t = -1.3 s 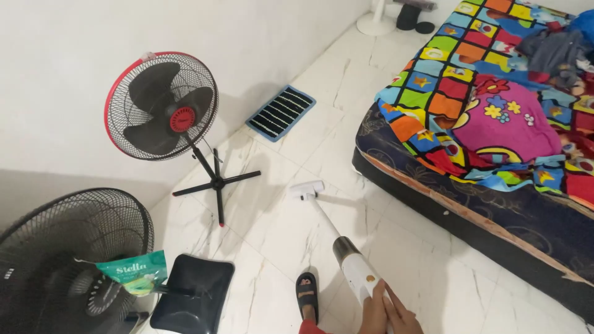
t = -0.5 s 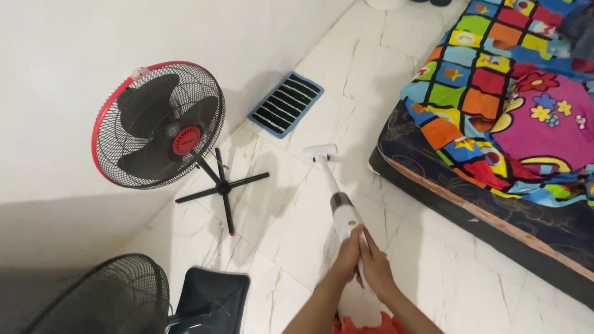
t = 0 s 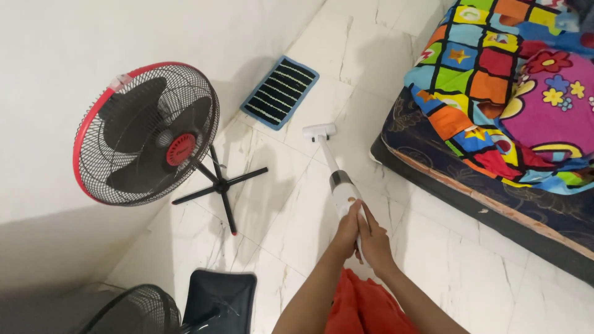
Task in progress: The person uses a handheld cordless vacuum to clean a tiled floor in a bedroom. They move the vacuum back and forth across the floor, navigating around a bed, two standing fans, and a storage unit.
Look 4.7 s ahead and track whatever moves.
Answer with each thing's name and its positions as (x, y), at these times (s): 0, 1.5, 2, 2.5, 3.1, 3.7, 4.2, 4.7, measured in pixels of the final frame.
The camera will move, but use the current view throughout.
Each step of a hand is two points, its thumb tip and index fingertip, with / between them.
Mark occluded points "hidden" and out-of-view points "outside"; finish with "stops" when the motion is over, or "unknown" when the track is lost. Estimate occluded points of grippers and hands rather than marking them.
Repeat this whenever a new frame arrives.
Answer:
white cordless stick vacuum: (341, 181) (367, 75) (366, 173) (361, 172) (369, 90) (382, 42) (378, 105) (367, 193)
left hand: (367, 193)/(365, 214) (378, 97)/(391, 116) (373, 187)/(395, 206) (365, 192)/(360, 212) (377, 99)/(377, 119) (381, 80)/(387, 93) (383, 131)/(387, 140) (360, 211)/(360, 235)
right hand: (369, 238)/(368, 228) (379, 99)/(379, 96) (374, 203)/(377, 188) (368, 197)/(376, 173) (374, 83)/(374, 74) outside/(388, 3) (392, 103)/(389, 99) (381, 215)/(380, 199)

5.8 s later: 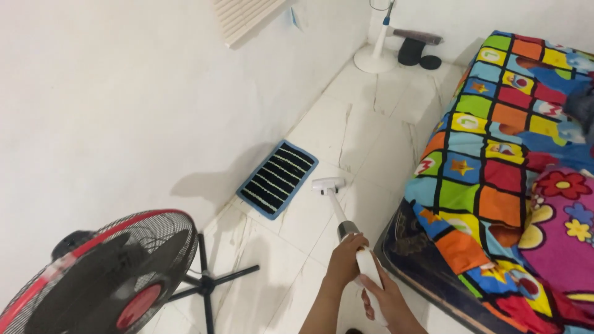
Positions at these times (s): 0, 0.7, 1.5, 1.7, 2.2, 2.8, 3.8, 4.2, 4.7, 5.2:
white cordless stick vacuum: (348, 229) (344, 266) outside outside outside (347, 267) outside outside outside outside
left hand: (363, 255)/(367, 247) (362, 290)/(364, 285) outside outside outside (376, 291)/(364, 288) outside outside outside outside
right hand: (361, 274)/(371, 255) (364, 316)/(368, 291) outside outside outside (367, 312)/(368, 289) outside outside unknown

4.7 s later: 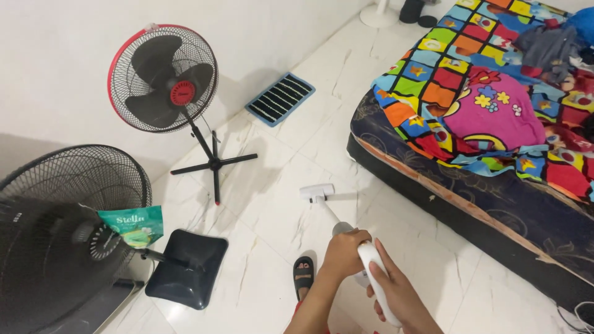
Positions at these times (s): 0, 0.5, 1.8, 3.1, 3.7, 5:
white cordless stick vacuum: (343, 229) (307, 168) (308, 43) (301, 120) (346, 220) outside
left hand: (368, 251)/(367, 247) (325, 192)/(329, 188) (321, 66)/(323, 61) (320, 149)/(321, 142) (368, 245)/(369, 239) outside
right hand: (372, 261)/(378, 239) (318, 186)/(324, 178) (313, 37)/(318, 42) (306, 125)/(309, 125) (371, 252)/(368, 236) outside

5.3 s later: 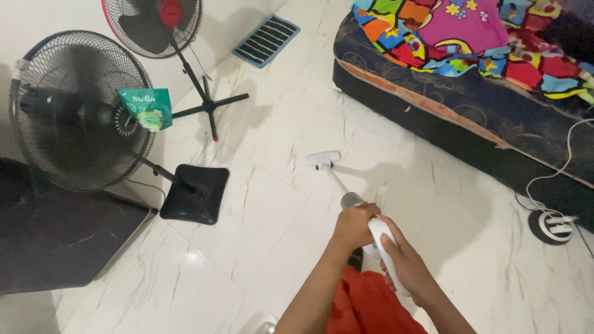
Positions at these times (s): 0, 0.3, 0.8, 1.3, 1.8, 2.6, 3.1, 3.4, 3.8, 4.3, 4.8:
white cordless stick vacuum: (352, 200) (355, 150) (365, 99) (378, 148) (383, 229) (398, 125) (398, 81) (382, 59) (348, 14) outside (344, 24)
left hand: (378, 226)/(377, 217) (377, 175)/(376, 171) (387, 126)/(385, 118) (403, 176)/(402, 165) (412, 256)/(412, 251) (416, 157)/(419, 148) (414, 109)/(414, 103) (398, 88)/(398, 83) (365, 40)/(364, 36) (345, 24)/(345, 19) (362, 50)/(361, 46)
right hand: (384, 234)/(378, 216) (384, 169)/(378, 160) (397, 104)/(391, 99) (412, 166)/(407, 156) (427, 276)/(418, 251) (429, 139)/(425, 134) (427, 85)/(421, 84) (411, 62)/(405, 62) (371, 10)/(365, 15) outside (369, 16)/(362, 21)

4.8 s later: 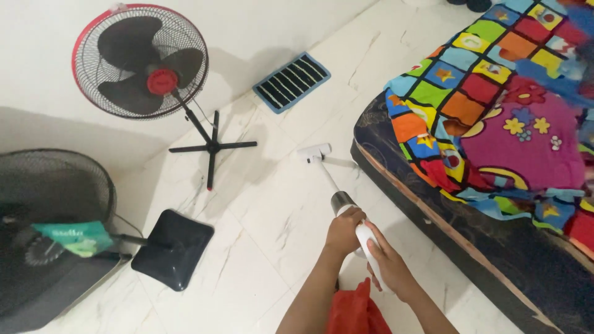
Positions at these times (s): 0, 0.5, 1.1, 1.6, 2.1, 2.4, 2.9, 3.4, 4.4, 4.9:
white cordless stick vacuum: (343, 202) outside outside outside outside outside outside outside outside outside
left hand: (364, 230)/(364, 222) outside outside outside outside outside outside outside outside outside
right hand: (369, 238)/(364, 221) outside outside outside unknown

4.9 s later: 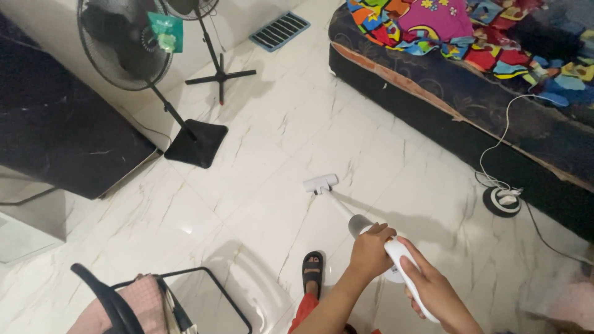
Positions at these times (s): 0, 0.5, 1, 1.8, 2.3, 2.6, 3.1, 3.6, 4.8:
white cordless stick vacuum: (360, 226) (331, 148) (315, 104) (319, 17) outside outside outside outside (332, 17)
left hand: (393, 247)/(394, 238) (354, 174)/(355, 170) (335, 131)/(337, 126) (334, 43)/(335, 40) (318, 4)/outside outside outside (320, 7)/(321, 3) (345, 46)/(344, 41)
right hand: (403, 257)/(398, 238) (350, 162)/(350, 155) (325, 108)/(327, 105) (329, 8)/(329, 13) outside outside outside outside (345, 8)/(343, 15)

